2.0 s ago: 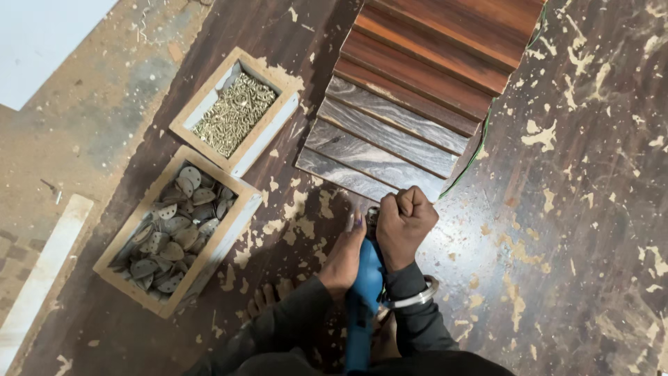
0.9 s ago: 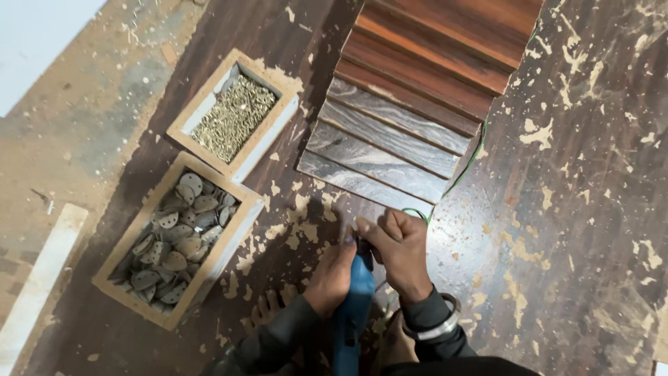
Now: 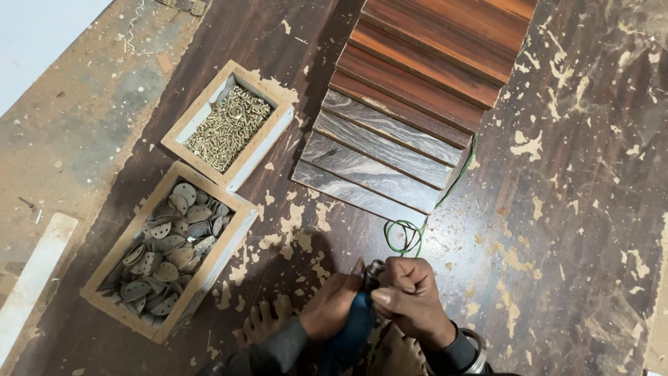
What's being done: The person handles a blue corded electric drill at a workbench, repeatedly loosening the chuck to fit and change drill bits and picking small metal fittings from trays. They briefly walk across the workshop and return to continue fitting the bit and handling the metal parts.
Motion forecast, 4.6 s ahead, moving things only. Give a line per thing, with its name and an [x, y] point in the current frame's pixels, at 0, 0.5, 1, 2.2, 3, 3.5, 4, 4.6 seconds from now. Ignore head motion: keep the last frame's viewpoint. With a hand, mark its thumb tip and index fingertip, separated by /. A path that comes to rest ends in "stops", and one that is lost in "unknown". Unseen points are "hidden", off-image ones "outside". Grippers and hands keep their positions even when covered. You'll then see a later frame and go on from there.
blue corded electric drill: [357, 316] [371, 327] [372, 330] [372, 325] [343, 276] [352, 270] [350, 272] [329, 234]
small metal chuck key: hidden hidden hidden hidden [356, 227] hidden hidden [331, 256]
left hand: [357, 275]/[363, 303] [374, 285]/[360, 310] [376, 283]/[359, 321] [379, 277]/[364, 319] [322, 233]/[349, 253] [302, 231]/[341, 217] [318, 234]/[343, 234] [315, 255]/[331, 243]
right hand: [381, 289]/[413, 290] [411, 358]/[444, 328] [395, 332]/[437, 327] [414, 339]/[442, 327] [387, 252]/[382, 229] [362, 292]/[356, 267] [334, 297]/[347, 249] [316, 258]/[327, 224]

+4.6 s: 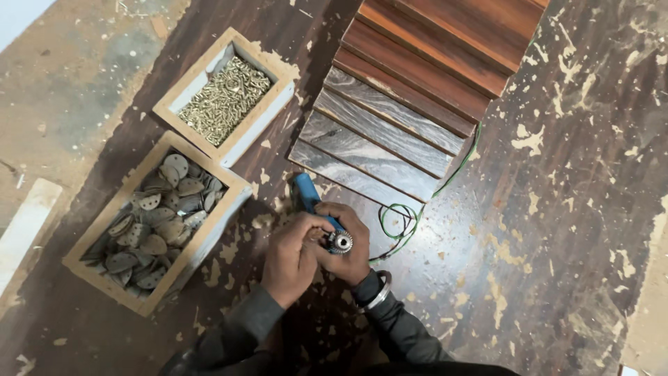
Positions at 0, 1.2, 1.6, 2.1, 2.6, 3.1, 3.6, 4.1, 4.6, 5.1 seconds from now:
blue corded electric drill: [324, 217] [338, 213] [323, 218] [334, 236] [333, 236] [327, 235] [319, 229] [325, 230] [328, 264] [320, 280]
small metal chuck key: [325, 239] [354, 255] [378, 204] hidden hidden hidden [367, 209] [366, 193] hidden hidden
left hand: [309, 238]/[325, 226] [343, 259]/[363, 225] [360, 253]/[373, 220] [352, 254]/[344, 209] [345, 256]/[335, 211] [345, 262]/[337, 212] [339, 245]/[320, 200] [350, 247]/[327, 204] [347, 280]/[335, 238] [338, 291]/[336, 266]
right hand: [309, 240]/[322, 207] [364, 250]/[387, 219] [380, 202]/[383, 199] [382, 207]/[382, 224] [376, 211]/[378, 226] [367, 224]/[368, 241] [433, 227]/[473, 197] [391, 195]/[383, 184] [333, 211]/[334, 223] [330, 237]/[355, 261]

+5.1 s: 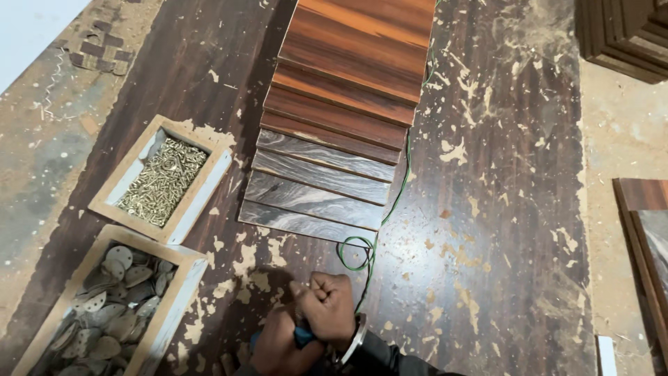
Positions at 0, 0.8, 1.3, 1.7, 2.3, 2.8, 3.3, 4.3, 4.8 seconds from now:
blue corded electric drill: [299, 332] [295, 325] [298, 326] [309, 316] [309, 319] [312, 339] [312, 352] [295, 325] [301, 319]
small metal chuck key: hidden hidden hidden [327, 276] [325, 273] [330, 290] [327, 312] [329, 283] [329, 271]
left hand: [319, 339]/[312, 313] [320, 336]/[314, 315] [333, 325]/[313, 328] [324, 317]/[318, 310] [326, 309]/[317, 309] [325, 334]/[329, 320] [323, 354]/[333, 335] [322, 311]/[295, 322] [329, 313]/[317, 268]
right hand: [297, 286]/[327, 303] [310, 283]/[326, 302] [311, 277]/[323, 295] [492, 259]/[510, 248] [338, 270]/[332, 268] [337, 289]/[333, 292] [347, 348]/[353, 325] [356, 279]/[367, 283] [309, 297]/[335, 274]

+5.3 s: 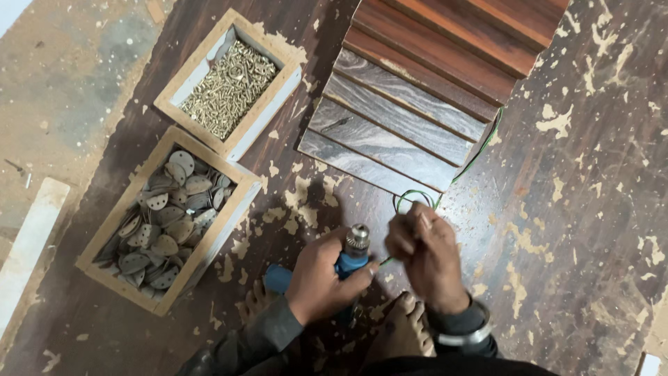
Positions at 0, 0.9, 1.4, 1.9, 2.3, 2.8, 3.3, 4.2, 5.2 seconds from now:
blue corded electric drill: [347, 272] [350, 282] [347, 281] [350, 281] [355, 283] [350, 283] [339, 294] [344, 292] [341, 235]
small metal chuck key: [382, 233] [378, 248] [375, 250] [391, 247] [385, 247] [378, 243] [379, 247] [379, 253] [374, 216]
left hand: [376, 267]/[364, 251] [352, 245]/[351, 262] [359, 249]/[360, 250] [362, 244]/[357, 258] [361, 245]/[360, 264] [354, 253]/[356, 247] [343, 252]/[341, 270] [346, 257]/[330, 282] [358, 217]/[353, 207]
right hand: [416, 216]/[418, 234] [399, 223]/[395, 253] [399, 227]/[389, 260] [417, 262]/[389, 194] [385, 264]/[398, 196] [404, 209]/[392, 241] [360, 222]/[358, 241] [375, 248]/[375, 254] [388, 215]/[369, 217]

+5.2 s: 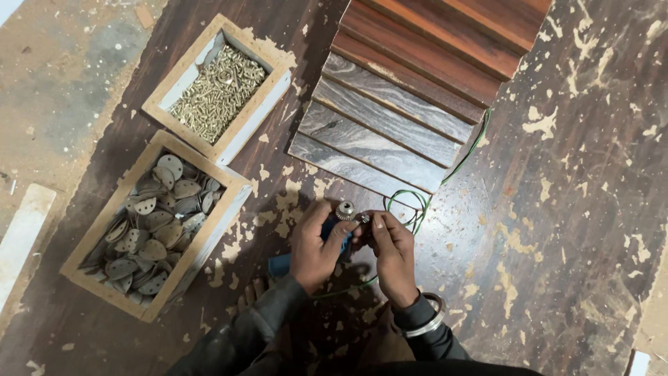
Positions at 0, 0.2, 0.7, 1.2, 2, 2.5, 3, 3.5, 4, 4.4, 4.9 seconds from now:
blue corded electric drill: [332, 238] [335, 233] [332, 242] [332, 245] [329, 249] [329, 247] [322, 257] [339, 259] [349, 234] stops
small metal chuck key: [365, 218] [366, 216] [364, 226] [367, 225] [365, 230] [363, 235] [365, 246] hidden hidden hidden hidden
left hand: [349, 219]/[344, 209] [349, 221]/[346, 200] [351, 231]/[346, 214] [356, 237]/[345, 220] [345, 243]/[335, 221] [346, 247]/[336, 215] [361, 251]/[363, 221] [345, 240]/[374, 217] [307, 208]/[313, 200] [317, 230]/[305, 221] [300, 232]/[306, 231]
right hand: [379, 217]/[361, 219] [372, 223]/[365, 210] [370, 224]/[370, 222] [373, 227]/[370, 225] [368, 231]/[368, 229] [374, 225]/[366, 227] [352, 244]/[337, 231] [324, 270]/[323, 234] [352, 260]/[356, 219] [358, 254]/[362, 212] [357, 249]/[376, 194]

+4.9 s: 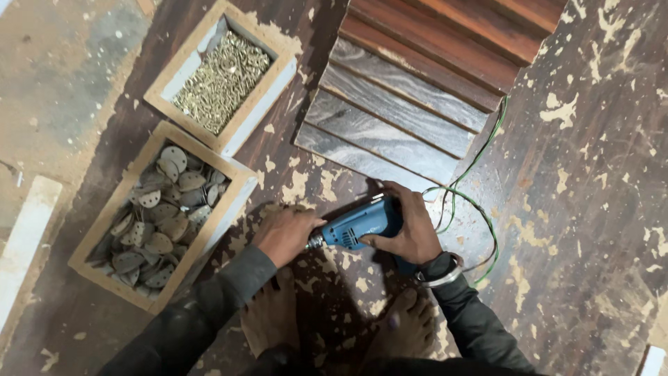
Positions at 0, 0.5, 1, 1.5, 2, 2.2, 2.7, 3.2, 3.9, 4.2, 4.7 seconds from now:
blue corded electric drill: [361, 226] [363, 226] [377, 230] [381, 234] [383, 233] [383, 234] [392, 245] [393, 257] [399, 258] [398, 259] [411, 213]
left hand: [307, 223]/[313, 222] [315, 221]/[303, 227] [325, 213]/[316, 199] [368, 249]/[349, 195] [369, 249]/[350, 197] [375, 266]/[359, 200] [386, 270]/[372, 209] [384, 284]/[370, 221] [413, 261]/[394, 230] [409, 262]/[394, 228] [477, 268]/[477, 237]
right hand: [365, 241]/[384, 185] [369, 249]/[397, 209] [397, 253]/[384, 229] [392, 254]/[385, 246] [397, 249]/[388, 240] [395, 252]/[386, 243] [399, 266]/[394, 254] [398, 277]/[396, 270] [409, 288]/[407, 278] [405, 290]/[402, 283] [435, 249]/[432, 241]

